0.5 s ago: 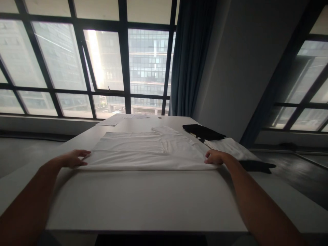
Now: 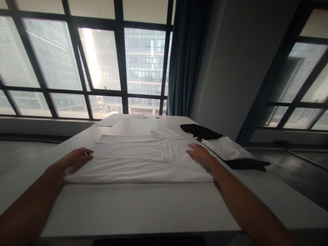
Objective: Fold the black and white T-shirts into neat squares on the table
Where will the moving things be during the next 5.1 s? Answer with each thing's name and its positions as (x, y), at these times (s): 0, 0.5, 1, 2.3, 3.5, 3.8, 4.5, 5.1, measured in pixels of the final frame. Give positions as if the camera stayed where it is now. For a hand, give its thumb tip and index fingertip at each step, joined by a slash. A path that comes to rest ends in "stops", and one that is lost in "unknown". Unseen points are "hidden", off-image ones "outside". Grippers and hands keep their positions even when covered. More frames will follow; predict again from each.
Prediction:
white T-shirt: (142, 158) (143, 158) (143, 159) (136, 163) (140, 162) (139, 162) (141, 163) (145, 159)
left hand: (94, 156)/(92, 153) (92, 150)/(90, 151) (104, 156)/(106, 151) (106, 139)/(106, 139) (94, 144)/(95, 144) (88, 150)/(90, 151) (84, 151)/(89, 149) (107, 158)/(109, 152)
right hand: (188, 151)/(188, 146) (189, 144)/(186, 142) (179, 153)/(179, 149) (166, 134)/(167, 132) (182, 149)/(181, 147) (184, 156)/(181, 149) (177, 168)/(179, 166) (171, 161)/(173, 151)

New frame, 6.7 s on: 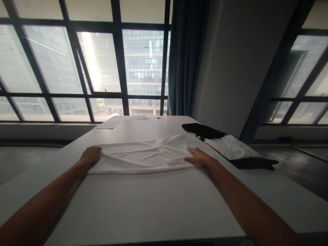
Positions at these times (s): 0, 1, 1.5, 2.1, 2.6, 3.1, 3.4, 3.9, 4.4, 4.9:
white T-shirt: (146, 156) (148, 151) (150, 151) (148, 152) (151, 152) (149, 154) (149, 154) (145, 156) stops
left hand: (100, 155)/(104, 149) (87, 159)/(84, 161) unknown
right hand: (185, 160)/(189, 149) (203, 157)/(204, 157) (202, 152)/(202, 150) (203, 156)/(203, 153) (201, 157)/(201, 153) (190, 152)/(192, 146) (180, 162)/(180, 153) (182, 150)/(182, 152) (183, 155)/(179, 147) (178, 149)/(178, 151)

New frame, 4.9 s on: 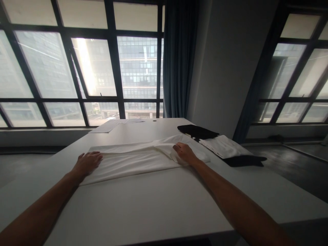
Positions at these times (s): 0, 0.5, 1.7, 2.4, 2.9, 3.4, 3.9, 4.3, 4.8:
white T-shirt: (142, 159) (141, 157) (145, 158) (141, 162) (135, 159) (132, 153) (141, 149) (151, 155) (165, 161)
left hand: (99, 157)/(102, 157) (157, 160)/(154, 160) (139, 152)/(136, 155) (107, 156)/(108, 152) (101, 158)/(99, 153) (97, 157)/(98, 155) (109, 157)/(111, 159) (120, 173)/(119, 174) (148, 170)/(150, 161)
right hand: (174, 149)/(173, 152) (191, 165)/(187, 160) (183, 149)/(185, 150) (170, 137)/(173, 136) (153, 148)/(157, 143) (148, 141)/(153, 140) (154, 140)/(156, 138) (161, 164)/(160, 155) (178, 163)/(181, 158)

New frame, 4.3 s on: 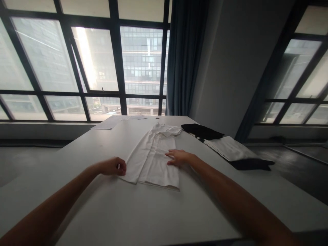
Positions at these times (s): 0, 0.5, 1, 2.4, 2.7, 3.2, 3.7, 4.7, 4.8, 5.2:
white T-shirt: (156, 156) (170, 162) (170, 170) (155, 153) stops
left hand: (126, 174)/(124, 174) (154, 172)/(155, 162) (157, 183)/(156, 172) (146, 138)/(143, 135) (143, 133)/(142, 131) (148, 142)/(147, 140) (156, 191)/(156, 174) (150, 180)/(152, 166) (149, 185)/(153, 170) (148, 183)/(152, 170)
right hand: (167, 165)/(165, 155) (184, 165)/(186, 159) (183, 171)/(183, 161) (159, 142)/(161, 137) (157, 138)/(161, 131) (164, 151)/(163, 148) (163, 178)/(162, 170) (176, 169)/(172, 162) (177, 171)/(173, 163) (184, 163)/(177, 159)

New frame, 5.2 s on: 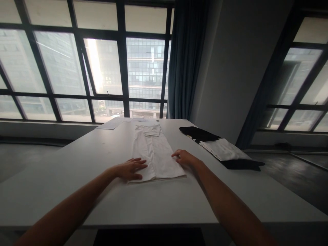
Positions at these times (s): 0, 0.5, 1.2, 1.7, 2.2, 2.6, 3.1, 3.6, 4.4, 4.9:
left hand: (143, 175)/(147, 165) (137, 170)/(143, 165) (134, 165)/(135, 167) (133, 151)/(131, 150) (132, 157)/(133, 153) (126, 164)/(130, 160) (127, 162)/(130, 163) (129, 144)/(128, 141) (132, 152)/(134, 148) (141, 159)/(141, 153)
right hand: (177, 160)/(171, 157) (183, 163)/(172, 158) (176, 162)/(174, 163) (169, 149)/(170, 150) (171, 161)/(169, 158) (181, 162)/(171, 156) (177, 160)/(174, 160) (169, 146)/(170, 143) (166, 149)/(166, 144) (157, 158)/(157, 153)

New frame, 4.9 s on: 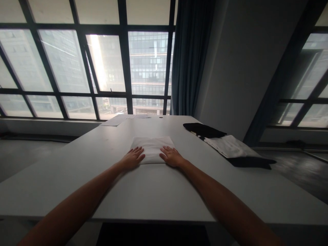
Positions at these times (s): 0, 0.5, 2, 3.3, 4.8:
white T-shirt: (153, 150) (154, 164) (153, 161) (157, 152) hidden
left hand: (144, 156)/(144, 150) (147, 154)/(145, 153) (137, 149)/(136, 143) (137, 153)/(134, 147) (142, 152)/(141, 148)
right hand: (160, 154)/(160, 149) (159, 154)/(162, 152) (169, 150)/(175, 146) (171, 148)/(177, 140) unknown

